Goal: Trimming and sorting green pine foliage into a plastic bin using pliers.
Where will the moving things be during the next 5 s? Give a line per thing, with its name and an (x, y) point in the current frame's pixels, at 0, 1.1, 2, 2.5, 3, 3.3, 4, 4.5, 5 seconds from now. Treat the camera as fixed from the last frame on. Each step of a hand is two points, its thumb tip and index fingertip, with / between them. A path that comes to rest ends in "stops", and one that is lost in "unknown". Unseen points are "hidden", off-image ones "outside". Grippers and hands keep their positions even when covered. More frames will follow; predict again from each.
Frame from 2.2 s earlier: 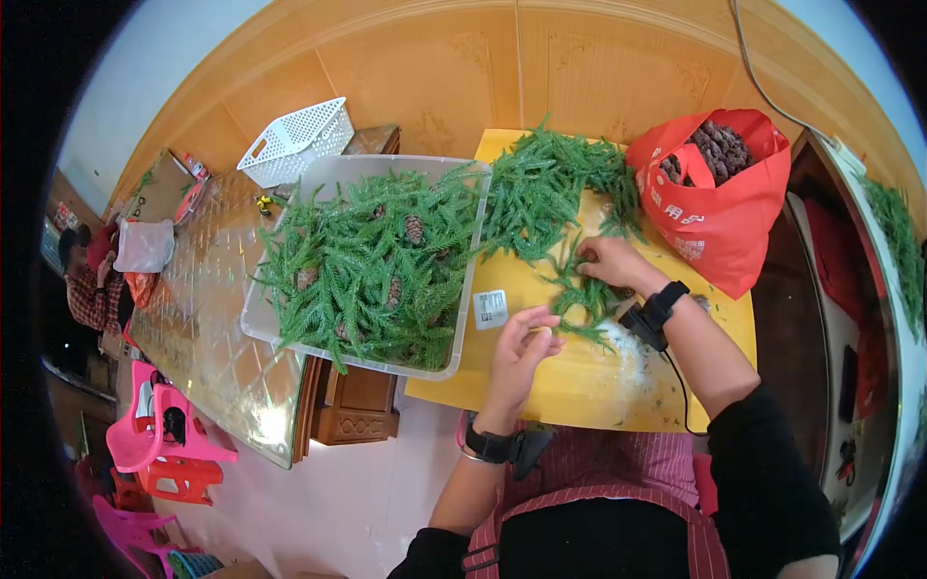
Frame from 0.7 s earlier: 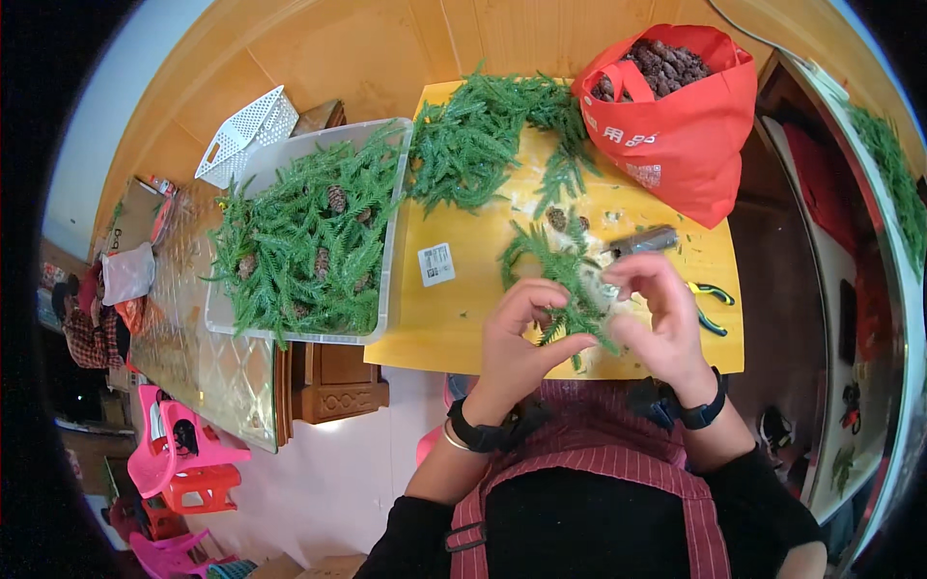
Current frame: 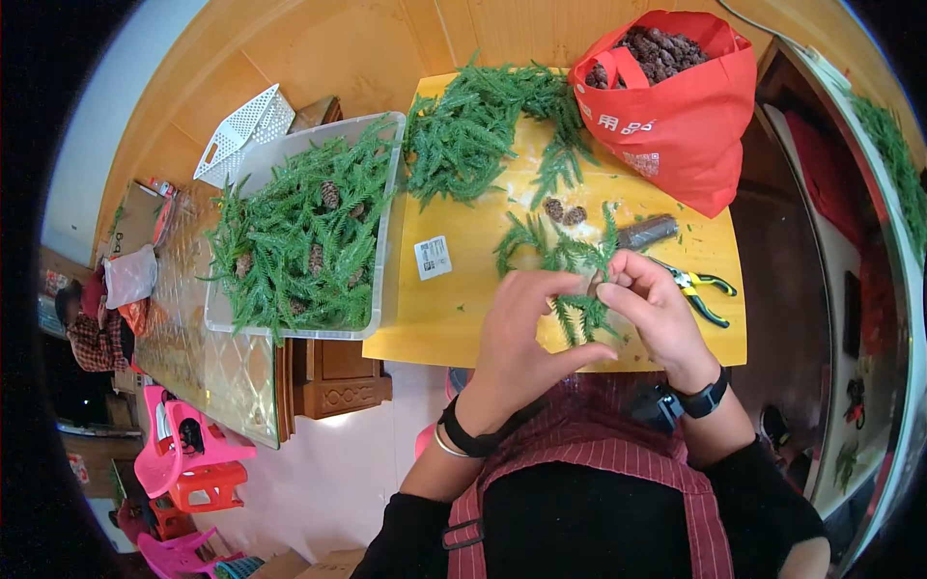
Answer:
green pine sprig: (582, 289) (568, 288) (563, 290) (564, 298) (574, 307) (596, 348) (613, 323) (595, 301) (591, 298)
left hand: (605, 349)/(580, 287) (555, 302)/(549, 260) (555, 286)/(544, 277) (560, 290)/(557, 259) (552, 291)/(555, 279) (564, 304)/(573, 268) (586, 334)/(579, 249) (578, 310)/(572, 255) (593, 311)/(585, 267)
right hand: (599, 291)/(603, 284) (608, 286)/(618, 261) (596, 288)/(600, 274) (591, 290)/(598, 281) (597, 286)/(597, 277) (606, 313)/(608, 308) (622, 294)/(604, 284) (606, 309)/(608, 305) (601, 322)/(610, 305)

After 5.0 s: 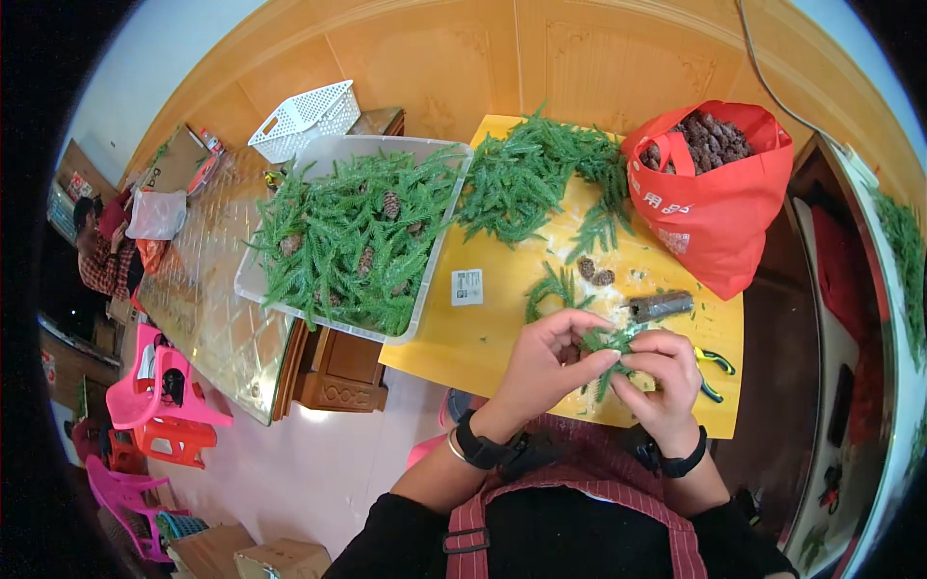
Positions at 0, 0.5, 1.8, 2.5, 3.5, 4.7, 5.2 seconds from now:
green pine sprig: (610, 352) (615, 369) (618, 369) (613, 364) (612, 349) (607, 361) (600, 335)
left hand: (609, 363)/(610, 324) (605, 387)/(615, 319) (602, 389)/(613, 340) (602, 384)/(614, 341) (589, 375)/(598, 367) (590, 373)/(588, 340) (582, 362)/(579, 352)
right hand: (613, 374)/(626, 361) (607, 383)/(621, 351) (628, 367)/(639, 348) (628, 365)/(635, 357) (632, 360)/(638, 355) (621, 353)/(621, 345) (620, 353)/(629, 348)

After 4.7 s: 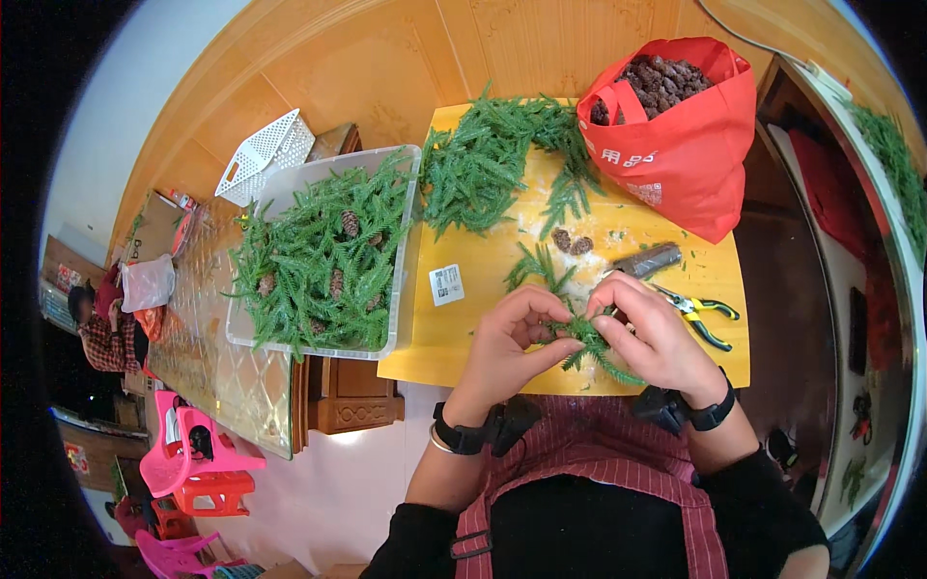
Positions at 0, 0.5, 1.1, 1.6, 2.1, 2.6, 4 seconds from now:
green pine sprig: (588, 336) (572, 310) (558, 294) (480, 300) (465, 318) stops
small brown pine cone: (581, 246) (581, 246) (581, 246) (581, 246) (581, 246) (581, 246) (564, 229)
left hand: (576, 350)/(565, 317) (564, 340)/(556, 332) (567, 345)/(554, 351) (497, 317)/(485, 297) (519, 339)/(508, 302) (531, 338)/(528, 321) (571, 241)/(568, 221)
right hand: (602, 324)/(601, 315) (602, 324)/(608, 318) (602, 332)/(597, 332) (654, 303)/(653, 287) (627, 267)/(625, 263) (611, 263)/(608, 259) (607, 265)/(604, 259)

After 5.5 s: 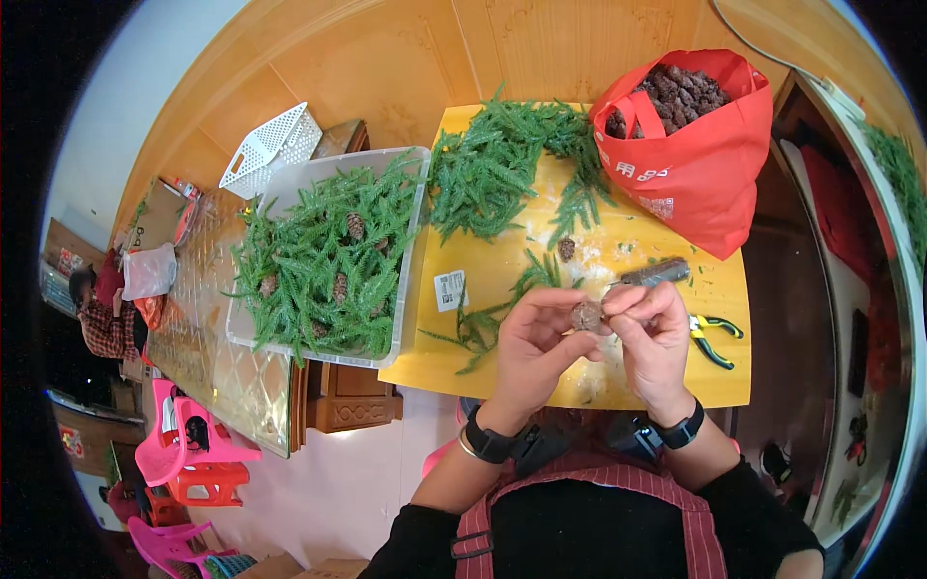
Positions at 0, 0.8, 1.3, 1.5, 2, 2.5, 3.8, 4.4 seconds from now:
small brown pine cone: (587, 316) (589, 331) (587, 327) (591, 332) (599, 371) (602, 371) (607, 364) (605, 362)
short thin wire: (608, 314) (607, 316) (601, 318) (597, 318) (617, 363) (617, 363) (627, 372) (619, 352)
left hand: (592, 342)/(577, 296) (557, 314)/(579, 314) (566, 308)/(595, 296) (570, 313)/(600, 305) (601, 353)/(618, 367) (600, 376)/(616, 362) (600, 368)/(605, 356) (598, 363)/(601, 351)
right hand: (615, 320)/(636, 318) (616, 323)/(620, 312) (610, 328)/(624, 326) (611, 330)/(626, 330) (617, 408)/(581, 332) (626, 395)/(602, 349) (622, 327)/(616, 333) (620, 379)/(611, 339)

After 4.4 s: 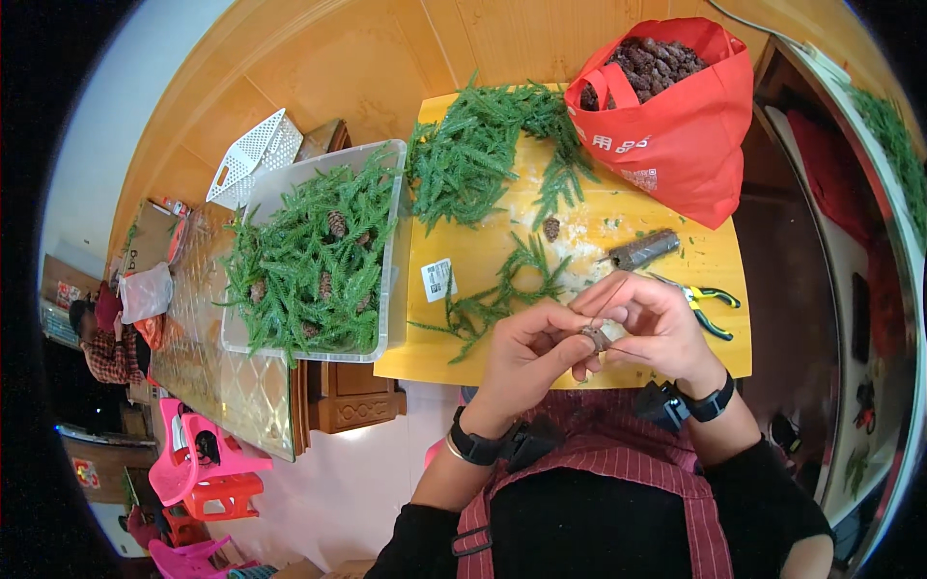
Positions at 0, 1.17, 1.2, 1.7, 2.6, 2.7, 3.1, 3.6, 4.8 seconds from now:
small brown pine cone: (594, 339) (598, 336) (598, 336) (601, 331) (587, 323) (587, 324) (589, 327) (588, 331) (588, 296)
short thin wire: (607, 327) (617, 323) (616, 323) (619, 316) (605, 302) (607, 302) (608, 304) (611, 304) (610, 273)
yellow and green needle-nose pliers: (697, 300) (697, 300) (697, 300) (697, 300) (725, 321) (707, 325) (681, 327) (683, 324) (681, 314)
left hand: (586, 340)/(589, 328) (597, 349)/(597, 325) (598, 349)/(598, 325) (601, 339)/(596, 317) (591, 335)/(585, 302) (591, 338)/(584, 304) (596, 346)/(584, 310) (574, 322)/(592, 303) (588, 311)/(582, 283)
right hand: (610, 355)/(597, 315) (611, 336)/(619, 328) (612, 334)/(620, 329) (628, 328)/(620, 311) (716, 354)/(742, 340) (704, 369)/(731, 340) (683, 371)/(699, 337) (677, 369)/(708, 335) (680, 349)/(712, 341)

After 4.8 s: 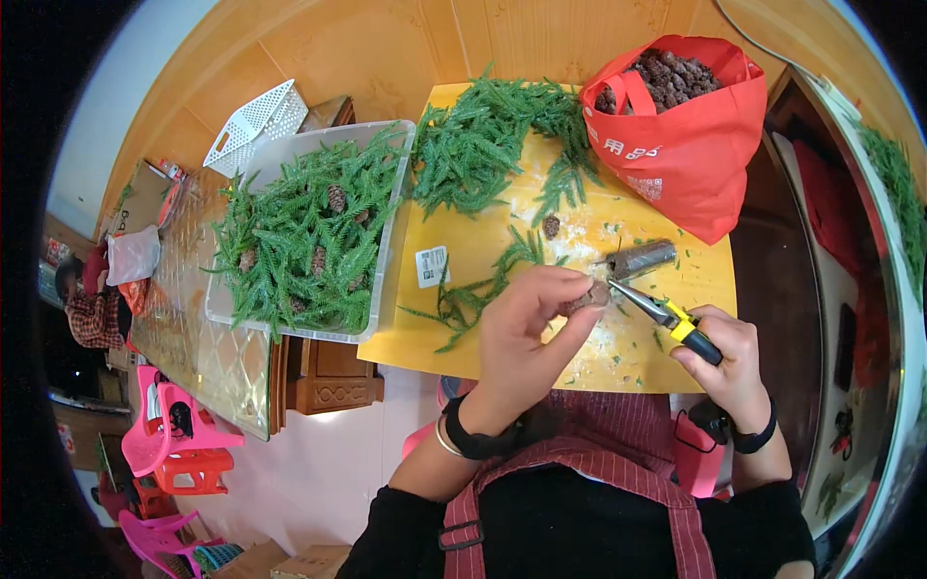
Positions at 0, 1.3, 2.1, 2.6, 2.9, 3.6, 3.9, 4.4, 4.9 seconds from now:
green pine sprig: (456, 307) (456, 307) (478, 270) (564, 283) (573, 280) (583, 294) (588, 294) (595, 297) (591, 285)
small brown pine cone: (589, 295) (604, 323) (609, 331) (594, 341) (604, 338) (589, 350) (594, 349) (594, 356) (644, 360)
short thin wire: (611, 275) (626, 298) (625, 306) (616, 312) (627, 307) hidden hidden hidden hidden
yellow and green needle-nose pliers: (676, 323) (693, 314) stops
left hand: (588, 310)/(585, 282) (548, 329)/(536, 322) (464, 292)/(444, 263) (519, 300)/(495, 256) (529, 297)/(504, 256) (572, 306)/(540, 269) (574, 302)/(541, 261) (574, 305)/(561, 283) (563, 313)/(558, 301)
right hand: (672, 358)/(703, 352) (618, 321)/(599, 308) (625, 321)/(605, 313) (604, 330)/(582, 328) (614, 316)/(593, 318) (599, 349)/(591, 344) (601, 347)/(588, 337) (604, 351)/(591, 342) (647, 354)/(630, 356)

